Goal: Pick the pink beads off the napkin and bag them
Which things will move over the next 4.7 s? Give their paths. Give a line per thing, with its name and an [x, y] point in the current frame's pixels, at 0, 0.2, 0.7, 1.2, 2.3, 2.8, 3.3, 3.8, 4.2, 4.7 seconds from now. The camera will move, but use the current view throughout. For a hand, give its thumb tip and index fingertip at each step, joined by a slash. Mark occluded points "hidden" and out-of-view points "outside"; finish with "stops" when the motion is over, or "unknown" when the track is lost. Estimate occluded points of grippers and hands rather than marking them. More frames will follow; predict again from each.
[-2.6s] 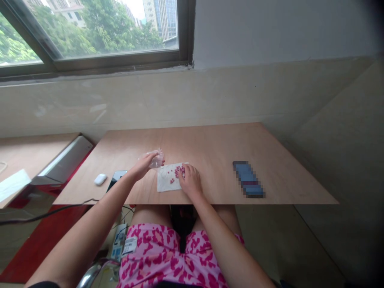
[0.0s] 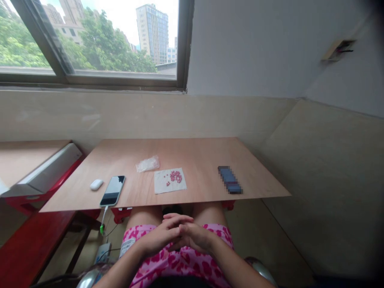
left hand: [183, 229]/[191, 222] [182, 221]/[190, 215] [186, 227]/[191, 216] [187, 232]/[190, 211] [186, 246]/[188, 213] [185, 242]/[186, 210] unknown
right hand: [179, 231]/[165, 218] [180, 225]/[166, 215] [179, 219]/[166, 215] [171, 220]/[167, 216] [170, 222]/[167, 222] [171, 227]/[170, 205] [171, 224]/[183, 193] [170, 221]/[169, 203] [170, 224]/[167, 218] unknown

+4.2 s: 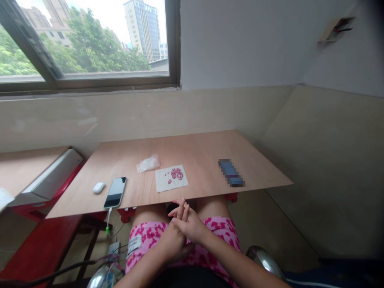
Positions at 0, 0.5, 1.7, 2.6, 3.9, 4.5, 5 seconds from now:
small clear zip bag: hidden hidden [178, 200] hidden [158, 189] [157, 188] [152, 185]
left hand: [191, 240]/[192, 208] [165, 184]/[166, 174] [183, 205]/[180, 199] [177, 221]/[181, 216] [163, 192]/[161, 189] [164, 188]/[162, 186] [159, 182]/[159, 181]

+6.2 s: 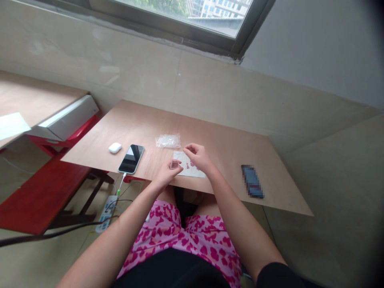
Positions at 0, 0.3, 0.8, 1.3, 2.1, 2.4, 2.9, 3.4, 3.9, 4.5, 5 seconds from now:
left hand: [184, 168]/[182, 164] [184, 166]/[182, 162] [182, 161]/[180, 157] [188, 166]/[186, 160] [180, 159]/[180, 154] [180, 159]/[180, 154] [184, 163]/[183, 159] [187, 166]/[186, 162] [184, 164]/[183, 159] [188, 167]/[186, 164] [186, 166]/[185, 161]
right hand: [184, 151]/[183, 153] [188, 156]/[186, 157] [188, 162]/[188, 164] [180, 157]/[180, 159] [187, 167]/[187, 167] [188, 166]/[188, 168] [190, 160]/[187, 159] [185, 158]/[182, 159] [185, 168]/[187, 168] [183, 156]/[182, 159] [186, 163]/[186, 165]

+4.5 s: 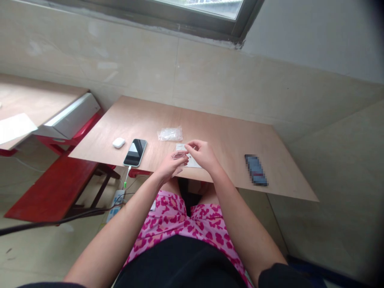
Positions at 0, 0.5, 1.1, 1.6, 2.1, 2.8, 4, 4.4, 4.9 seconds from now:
small clear zip bag: [179, 161] [178, 159] [181, 165] [192, 180] [203, 182] stops
left hand: [191, 156]/[189, 154] [189, 156]/[188, 151] [189, 155]/[190, 152] [202, 168]/[201, 168] [213, 180]/[207, 181] [213, 183]/[206, 183] [209, 185]/[203, 186] [207, 180]/[202, 181] [207, 183]/[204, 184]
right hand: [186, 147]/[185, 149] [189, 154]/[189, 156] [193, 148]/[192, 151] [210, 177]/[207, 180] [211, 181]/[209, 182] [211, 184]/[208, 186] [210, 186]/[209, 188] [214, 182]/[213, 185] [212, 185]/[211, 187]

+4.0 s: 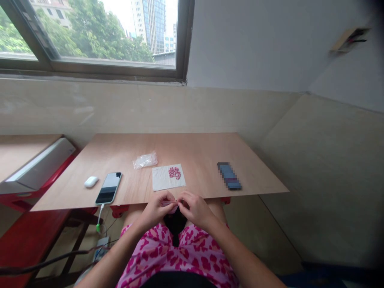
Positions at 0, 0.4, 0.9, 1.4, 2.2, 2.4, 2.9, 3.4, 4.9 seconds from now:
small clear zip bag: [172, 206] [172, 202] [172, 203] [171, 205] [172, 195] [174, 197] [175, 206] [178, 205] [176, 208]
left hand: [177, 203]/[173, 206] [175, 199]/[173, 201] [176, 202]/[174, 204] [175, 201]/[173, 204] [167, 188]/[167, 191] [169, 190]/[168, 192] [176, 200]/[176, 200] [175, 199]/[175, 201] [176, 202]/[175, 205]
right hand: [180, 204]/[179, 207] [182, 200]/[181, 203] [181, 203]/[180, 206] [180, 202]/[180, 207] [182, 194]/[185, 200] [183, 195]/[186, 200] [180, 200]/[179, 204] [179, 202]/[179, 203] [179, 205]/[183, 209]

